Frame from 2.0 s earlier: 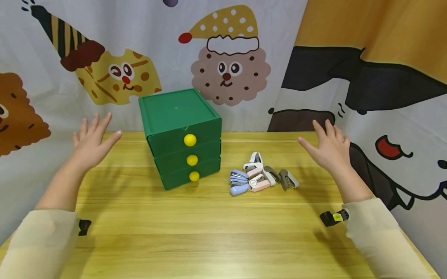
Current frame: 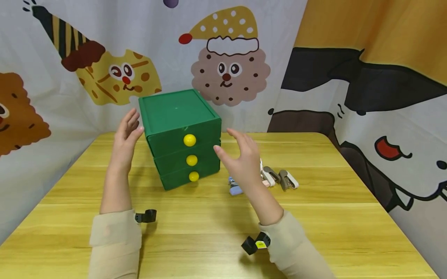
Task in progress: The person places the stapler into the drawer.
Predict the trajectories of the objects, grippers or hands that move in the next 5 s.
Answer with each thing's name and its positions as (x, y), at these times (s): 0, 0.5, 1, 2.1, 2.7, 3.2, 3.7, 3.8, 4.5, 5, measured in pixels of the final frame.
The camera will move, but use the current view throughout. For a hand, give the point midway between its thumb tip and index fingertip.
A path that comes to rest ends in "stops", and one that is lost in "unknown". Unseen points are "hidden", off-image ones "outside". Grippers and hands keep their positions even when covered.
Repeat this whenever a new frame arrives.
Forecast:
green drawer with yellow knob: (186, 139) (186, 139) (186, 139) (190, 145) (194, 154) (196, 160) stops
right hand: (222, 138) (202, 141) (192, 140) (191, 147) (195, 157) (198, 164) (201, 161) (206, 157) (242, 132) (257, 131)

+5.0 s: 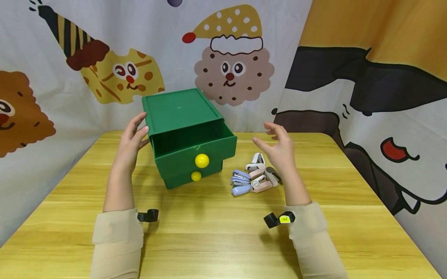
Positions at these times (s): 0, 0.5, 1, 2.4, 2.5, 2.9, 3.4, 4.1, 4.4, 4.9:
white mini stapler: (258, 159) (258, 159) (258, 159) (258, 157) (258, 156) (258, 157) (259, 153) (262, 134) (260, 128) (236, 121)
right hand: (260, 131) (261, 143) (259, 150) (257, 156) (257, 156) (257, 156) (260, 150) (264, 129) (262, 123) (240, 115)

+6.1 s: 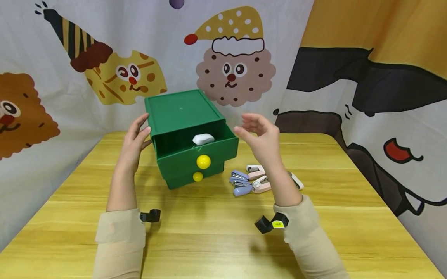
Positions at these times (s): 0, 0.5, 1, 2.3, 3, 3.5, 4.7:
light blue mini stapler: (242, 188) (242, 188) (242, 188) (243, 189) (243, 186) (247, 177) (236, 128)
right hand: (239, 122) (252, 140) (250, 165) (245, 190) (244, 188) (249, 179) (240, 130)

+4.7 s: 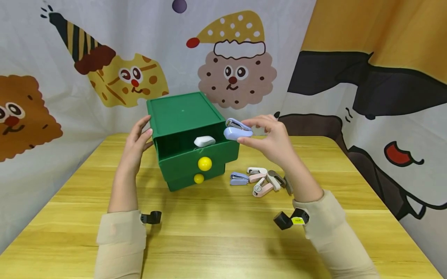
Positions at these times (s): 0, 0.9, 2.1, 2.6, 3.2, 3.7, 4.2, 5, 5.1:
light blue mini stapler: (237, 130) (222, 139) (215, 145) stops
light blue mini stapler: (239, 179) (239, 179) (239, 179) (239, 179) (239, 179) (239, 179) (242, 178) (249, 167) (250, 166)
right hand: (241, 132) (228, 131) (251, 158) (246, 172) (244, 180) (243, 180) (246, 180) (253, 168) (254, 166)

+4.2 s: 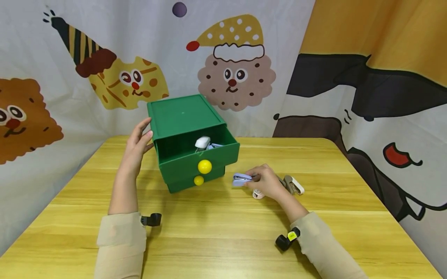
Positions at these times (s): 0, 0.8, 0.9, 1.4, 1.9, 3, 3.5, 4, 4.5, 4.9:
light blue mini stapler: (242, 180) (248, 168) (249, 167) (256, 152) (248, 140) (188, 141) hidden hidden hidden hidden
right hand: (246, 181) (253, 169) (254, 167) (263, 153) (254, 142) (193, 141) (193, 141) (204, 155) (207, 167) (204, 169)

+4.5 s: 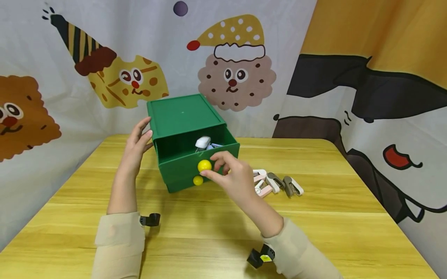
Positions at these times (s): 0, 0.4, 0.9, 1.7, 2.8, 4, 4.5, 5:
green drawer with yellow knob: (201, 164) (201, 164) (198, 156) (193, 143) stops
green drawer with yellow knob: hidden hidden hidden (194, 163) (194, 163) (201, 180) (205, 187) (205, 188)
right hand: (207, 168) (204, 170) (200, 160) (193, 145) (196, 165) (203, 185) (207, 194) (214, 185)

